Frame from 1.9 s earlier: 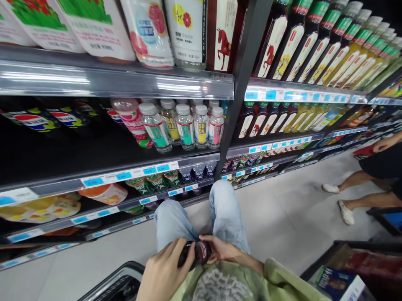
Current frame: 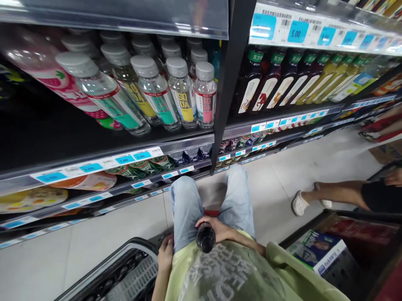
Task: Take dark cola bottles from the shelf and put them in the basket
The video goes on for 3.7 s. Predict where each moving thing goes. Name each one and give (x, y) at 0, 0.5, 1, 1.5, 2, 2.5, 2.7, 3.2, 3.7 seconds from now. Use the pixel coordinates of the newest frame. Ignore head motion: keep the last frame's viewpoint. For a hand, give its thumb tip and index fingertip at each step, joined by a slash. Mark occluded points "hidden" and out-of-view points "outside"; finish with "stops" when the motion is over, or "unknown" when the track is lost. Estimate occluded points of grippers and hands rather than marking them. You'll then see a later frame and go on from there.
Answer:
dark cola bottle with magenta label: (206, 237) (192, 238) (182, 230) (131, 279) outside (153, 269) (152, 258) stops
right hand: (204, 247)/(197, 229) (196, 246)/(195, 225) (196, 240)/(194, 221) (196, 234)/(199, 223) (193, 233)/(197, 225) (199, 232)/(198, 227) (199, 231)/(197, 227) stops

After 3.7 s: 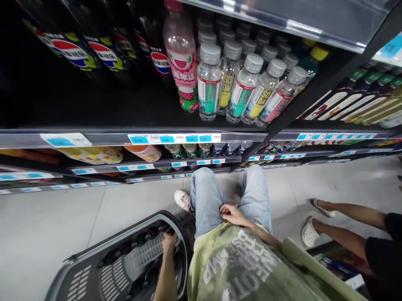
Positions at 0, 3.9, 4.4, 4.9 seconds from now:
dark cola bottle with magenta label: (158, 55) (153, 65) (142, 66) (114, 139)
left hand: (178, 231)/(174, 231) (150, 14)/outside (121, 39)/(123, 52) (54, 100)/(65, 140)

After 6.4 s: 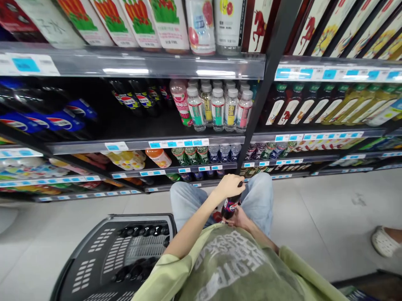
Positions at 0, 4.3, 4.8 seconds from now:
dark cola bottle with magenta label: (231, 203) (206, 194) (202, 191)
left hand: (242, 184)/(241, 187) (197, 189)/(201, 185) (203, 182)/(204, 179)
right hand: (230, 201)/(224, 212) (201, 209)/(206, 202) (200, 207)/(204, 196)

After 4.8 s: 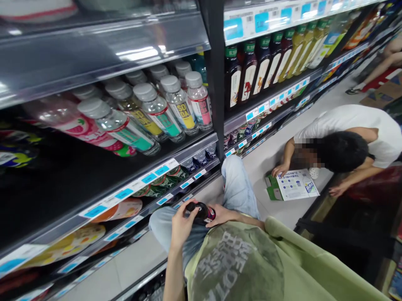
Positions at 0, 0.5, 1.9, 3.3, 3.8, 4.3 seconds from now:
dark cola bottle with magenta label: (201, 213) (194, 213) (152, 298) (179, 277) (183, 278) (181, 286)
left hand: (198, 207)/(196, 201) (182, 202)/(180, 209) outside (184, 277)/(183, 276) (186, 276)/(184, 276) (183, 285)/(180, 285)
right hand: (208, 229)/(205, 214) (212, 210)/(209, 205) (207, 221)/(207, 216) stops

